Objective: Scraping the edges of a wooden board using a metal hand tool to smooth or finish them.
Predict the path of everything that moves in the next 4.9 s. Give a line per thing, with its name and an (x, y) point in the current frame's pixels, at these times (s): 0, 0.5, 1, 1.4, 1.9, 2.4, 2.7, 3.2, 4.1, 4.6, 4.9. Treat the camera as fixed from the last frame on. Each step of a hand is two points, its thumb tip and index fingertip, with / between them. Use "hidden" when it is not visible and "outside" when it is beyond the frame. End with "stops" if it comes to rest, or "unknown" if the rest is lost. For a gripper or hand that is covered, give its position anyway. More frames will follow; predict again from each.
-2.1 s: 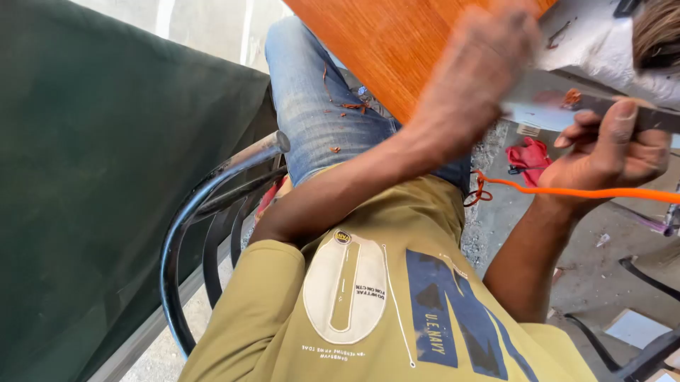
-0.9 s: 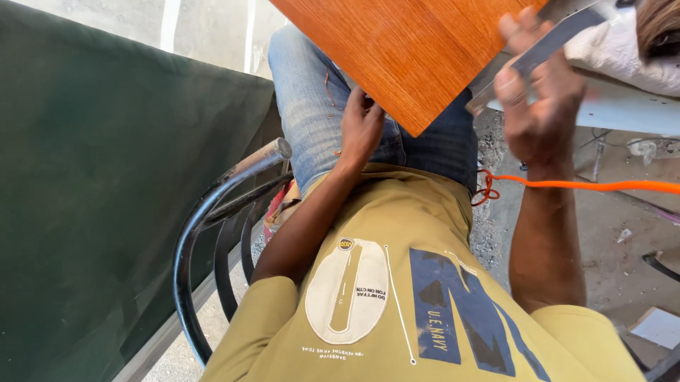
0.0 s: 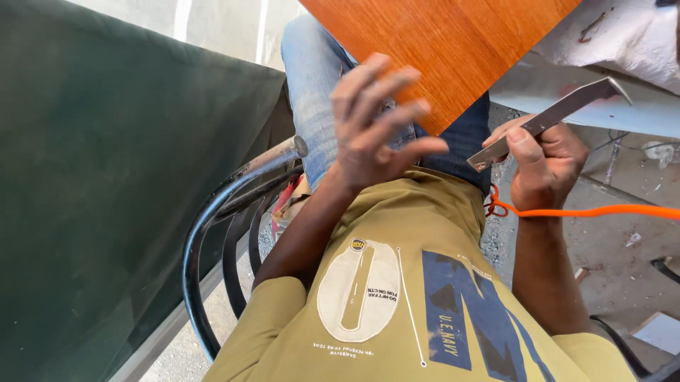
orange-brown wooden board: (438, 42) (438, 42) outside outside outside outside outside outside outside outside outside
bent flat metal scraper: (550, 117) (555, 103) (561, 65) (642, 82) outside outside outside outside outside outside outside
left hand: (449, 148)/(428, 102) (374, 90)/(394, 102) outside (265, 3)/(324, 13) (301, 55)/(319, 37) (271, 15)/outside outside outside outside outside outside
right hand: (514, 132)/(495, 142) (530, 110)/(519, 117) (541, 63)/(536, 70) (617, 89)/(631, 127) outside unknown

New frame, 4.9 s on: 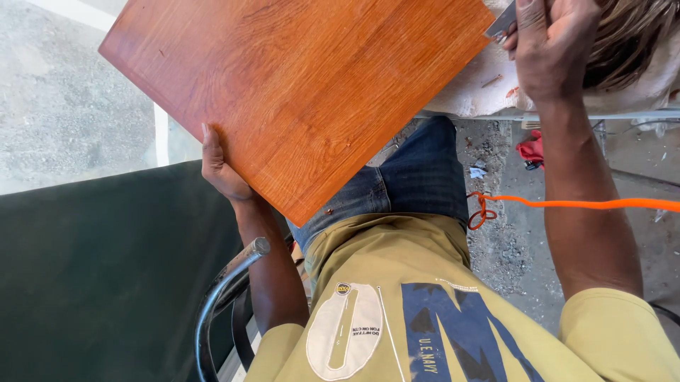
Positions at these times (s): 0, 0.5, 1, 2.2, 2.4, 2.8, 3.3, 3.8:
orange-brown wooden board: (300, 64) (298, 73) (297, 75) (298, 98) (298, 101) (302, 98) (295, 103) (292, 106)
bent flat metal scraper: (505, 20) (504, 20) (493, 33) (451, 84) (421, 107) (560, 94) (508, 21) (495, 25)
left hand: (201, 129)/(214, 107) (203, 130)/(214, 108) (201, 129)/(214, 106) (203, 130)/(218, 106) (203, 131)/(219, 108) (384, 147)/(331, 103) (388, 146)/(381, 118) (364, 148)/(378, 124)
right hand: outside/(534, 6) outside/(535, 20) (512, 8)/(511, 34) (425, 95)/(436, 114) (401, 121)/(404, 142) (535, 91)/(524, 103) outside/(551, 18) (526, 3)/(527, 15)

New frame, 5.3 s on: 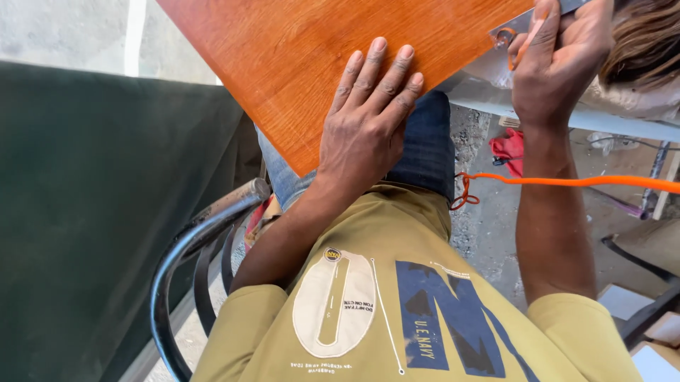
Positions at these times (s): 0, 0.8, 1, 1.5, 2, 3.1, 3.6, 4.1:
orange-brown wooden board: (324, 48) (323, 54) (323, 53) (328, 59) (328, 64) (331, 61) (340, 68) (340, 69)
bent flat metal scraper: (537, 18) (549, 11) (540, 20) (533, 29) (510, 31) (484, 49) (498, 46) (487, 61)
left hand: (398, 102)/(421, 78) (397, 99)/(418, 79) (398, 98)/(418, 77) (399, 98)/(419, 77) (405, 99)/(420, 79) (376, 122)/(380, 112) stops
right hand: (544, 3)/(545, 25) (538, 11)/(536, 24) (528, 18)/(525, 34) (511, 26)/(509, 40) (522, 16)/(523, 39) (449, 57)/(450, 62) (473, 48)/(474, 52) (449, 70)/(451, 75)

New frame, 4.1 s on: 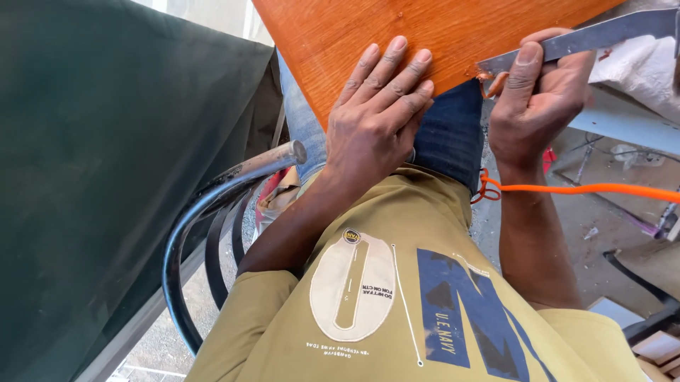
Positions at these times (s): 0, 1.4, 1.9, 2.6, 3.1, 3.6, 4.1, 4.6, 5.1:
orange-brown wooden board: (404, 30) (417, 47) (412, 58) (419, 47) (413, 53) (410, 50) (412, 54) (407, 56) (408, 60)
bent flat metal scraper: (579, 40) (523, 70) (462, 105) (529, 67) (458, 92) (495, 68) (509, 58) (459, 85) (437, 101)
left hand: (429, 93)/(437, 84) (340, 54)/(277, 22) (337, 53)/(287, 24) (338, 53)/(278, 20) (338, 52)/(296, 25) (340, 54)/(293, 27) (339, 54)/(294, 27) (337, 52)/(299, 30) (337, 51)/(304, 32)
right hand: (532, 46)/(529, 53) (487, 70)/(486, 73) (424, 111)/(425, 109) (495, 67)/(492, 67) (424, 95)/(425, 94) (463, 73)/(463, 69) (471, 63)/(471, 59) (420, 91)/(421, 90) (399, 105)/(401, 105)

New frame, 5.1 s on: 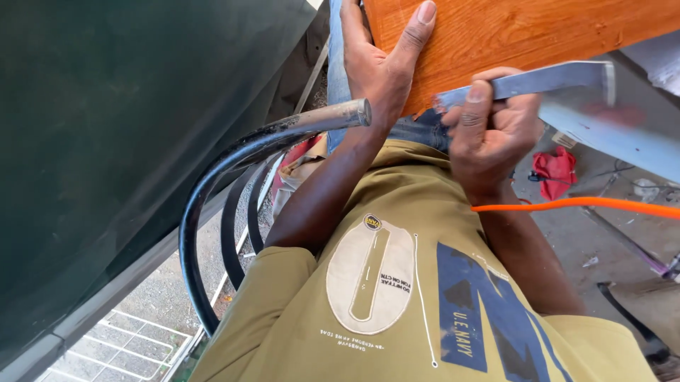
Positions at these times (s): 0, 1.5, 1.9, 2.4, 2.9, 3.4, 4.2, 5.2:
orange-brown wooden board: (499, 32) (494, 34) (475, 51) (479, 50) (485, 51) (482, 52) (491, 32) outside
bent flat metal scraper: (526, 83) (566, 60) (513, 90) (523, 91) (508, 90) (486, 90) (477, 70) outside
left hand: (422, 7)/outside (422, 9)/outside (419, 19)/(382, 2) (419, 19)/outside (414, 21)/outside (408, 18)/outside (410, 11)/outside (601, 82)/(679, 7)
right hand: (480, 81)/(477, 83) (532, 54)/(527, 60) (473, 88)/(473, 94) (477, 90)/(476, 93) (466, 89)/(464, 92) (447, 92)/(451, 86) (447, 82)/(442, 82) outside

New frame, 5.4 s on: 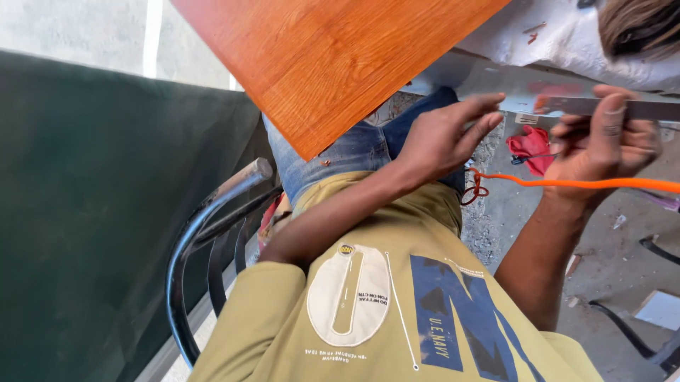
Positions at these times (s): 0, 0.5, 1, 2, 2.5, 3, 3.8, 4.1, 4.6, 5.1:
orange-brown wooden board: (324, 51) (324, 51) (324, 51) (324, 51) (329, 23) (329, 24) (435, 45) (443, 41) outside outside
bent flat metal scraper: (611, 108) (594, 119) (428, 71) (455, 99) outside (529, 34) (536, 113) (535, 106) outside outside
left hand: (495, 120)/(500, 92) (466, 108)/(460, 110) (403, 137)/(398, 121) (305, 109)/(323, 108) (266, 106)/(286, 103) (203, 20)/outside (157, 115)/(230, 67) (259, 79)/(264, 66) (261, 77)/(267, 76) (261, 72)/(265, 85)
right hand: (617, 96)/(595, 94) (588, 106)/(564, 108) (400, 92)/(410, 102) (432, 107)/(420, 115) outside (522, 26)/(500, 44) (543, 101)/(521, 125) (543, 96)/(522, 115) outside outside

